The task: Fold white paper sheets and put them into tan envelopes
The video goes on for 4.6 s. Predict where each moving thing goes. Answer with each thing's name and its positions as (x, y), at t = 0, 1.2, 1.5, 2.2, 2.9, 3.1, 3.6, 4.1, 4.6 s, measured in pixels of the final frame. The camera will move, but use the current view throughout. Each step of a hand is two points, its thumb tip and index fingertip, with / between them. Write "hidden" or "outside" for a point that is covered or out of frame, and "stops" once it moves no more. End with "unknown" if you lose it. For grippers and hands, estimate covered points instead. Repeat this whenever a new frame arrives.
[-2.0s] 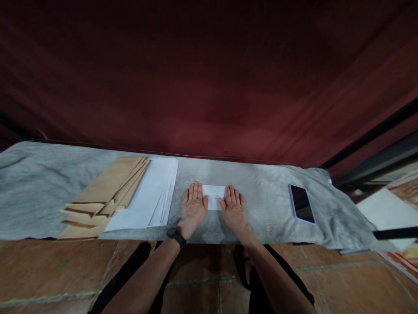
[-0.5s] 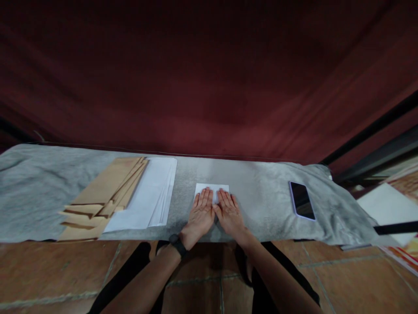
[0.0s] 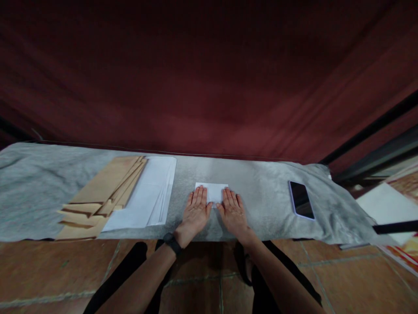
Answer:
left hand: (209, 204)/(205, 190) (217, 205)/(221, 191) (218, 204)/(221, 190) (221, 204)/(222, 192) (221, 205)/(222, 192) (221, 205)/(222, 192) (222, 205)/(222, 193) (222, 205)/(222, 193) (220, 203)/(219, 190)
right hand: (219, 205)/(224, 191) (218, 201)/(219, 190) (220, 199)/(221, 188) (223, 199)/(223, 188) stops

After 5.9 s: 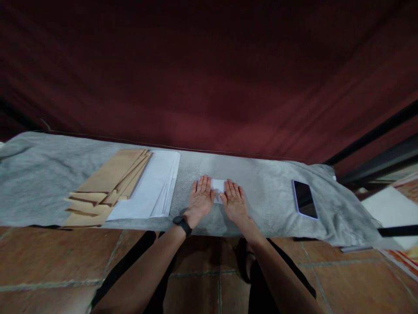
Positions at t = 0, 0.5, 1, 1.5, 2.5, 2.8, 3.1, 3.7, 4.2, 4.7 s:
folded white paper: (216, 191) (216, 191) (215, 191) (215, 191) (216, 191) (216, 191) (216, 191) (215, 191) (215, 192) (227, 179)
left hand: (212, 192)/(209, 179) (206, 189)/(200, 178) (215, 195)/(215, 182) (216, 198)/(215, 185) (207, 189)/(204, 178) (206, 186)/(209, 179) (207, 186)/(208, 180) (209, 185)/(210, 180) (210, 183)/(208, 185) (211, 177)/(211, 175)
right hand: (222, 195)/(226, 183) (228, 197)/(231, 185) (224, 198)/(224, 186) (221, 201)/(224, 189) (227, 201)/(231, 189) (227, 201)/(231, 189) (227, 201)/(230, 188) (227, 201)/(229, 189) (222, 209)/(219, 190) (229, 188)/(223, 188)

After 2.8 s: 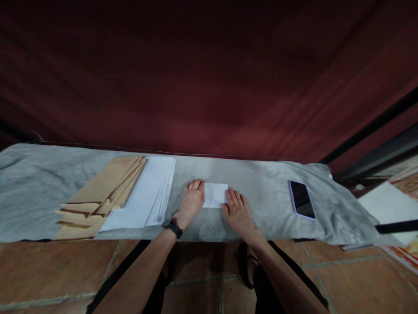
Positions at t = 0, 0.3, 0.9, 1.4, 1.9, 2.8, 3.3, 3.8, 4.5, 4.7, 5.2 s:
folded white paper: (212, 195) (212, 195) (212, 196) (212, 197) (222, 183) (213, 196) stops
left hand: (202, 191)/(205, 184) (203, 190)/(204, 185) (206, 190)/(206, 184) (206, 187)/(204, 189) (206, 181)/(206, 179) (228, 215)/(224, 197) (227, 216)/(224, 198) (219, 206)/(212, 191) (213, 202)/(202, 188) (212, 201)/(202, 187) (213, 207)/(215, 191)
right hand: (224, 205)/(228, 192) (224, 205)/(227, 192) (224, 205)/(226, 192) (219, 214)/(215, 195) (225, 192)/(219, 192) (229, 199)/(225, 191) (229, 199)/(226, 192) (230, 199)/(226, 191) (231, 199)/(229, 191) (227, 198)/(226, 189) (212, 200)/(213, 189)

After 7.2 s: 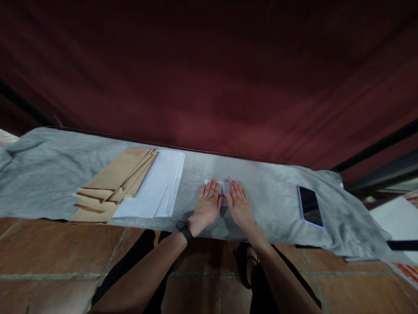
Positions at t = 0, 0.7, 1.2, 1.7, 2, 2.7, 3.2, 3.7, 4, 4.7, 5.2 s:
left hand: (219, 197)/(217, 185) (215, 194)/(213, 182) (212, 193)/(206, 181) (207, 192)/(202, 180) (217, 203)/(219, 187) (215, 204)/(211, 189) (210, 199)/(204, 186) (218, 198)/(221, 185) (216, 196)/(220, 183) (212, 192)/(205, 180) (208, 192)/(203, 180)
right hand: (229, 196)/(230, 184) (224, 197)/(227, 185) (228, 196)/(234, 185) (233, 197)/(238, 186) (224, 200)/(225, 187) (223, 203)/(228, 190) (229, 201)/(235, 189) (222, 196)/(224, 185) (220, 195)/(222, 184) (227, 196)/(234, 185) (232, 196)/(238, 185)

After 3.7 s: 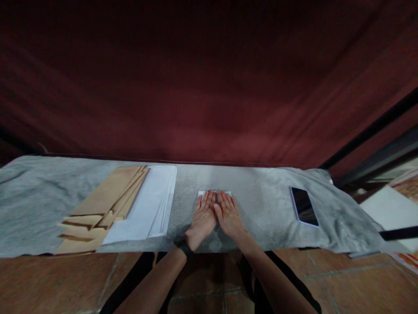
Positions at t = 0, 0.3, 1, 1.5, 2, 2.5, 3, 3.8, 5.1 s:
tan envelope: (106, 193) (106, 193) (106, 193) (106, 193) (106, 193) (106, 193) (94, 199) (188, 192) (202, 194)
left hand: (213, 209)/(216, 196) (211, 207)/(214, 193) (206, 204)/(199, 192) (202, 204)/(196, 192) (209, 215)/(210, 201) (143, 191)/(130, 183) (90, 204)/(79, 204) (200, 214)/(191, 215) (208, 216)/(203, 198)
right hand: (217, 206)/(218, 195) (215, 206)/(217, 194) (222, 205)/(228, 193) (227, 205)/(232, 193) (214, 213)/(214, 200) (215, 213)/(216, 200) (215, 213)/(215, 200) (216, 201)/(211, 193) (228, 197)/(224, 196)

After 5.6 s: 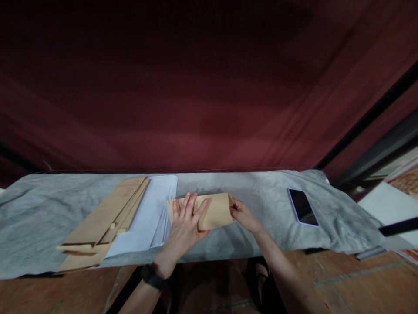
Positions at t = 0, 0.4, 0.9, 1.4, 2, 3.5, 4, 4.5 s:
tan envelope: (201, 213) (202, 213) (204, 215) (187, 208) (182, 213) (202, 214) (211, 190) (208, 192)
left hand: (206, 226)/(205, 200) (205, 225)/(208, 199) (205, 228)/(207, 201) (191, 219)/(192, 193) (184, 226)/(185, 197) (202, 228)/(203, 197) (202, 205)/(185, 189) (218, 215)/(214, 210)
right hand: (224, 209)/(223, 210) (226, 208)/(224, 208) (238, 196)/(231, 201) (230, 202)/(232, 206) (229, 204)/(233, 205) (225, 208)/(225, 207) (232, 203)/(230, 202) (235, 203)/(231, 202)

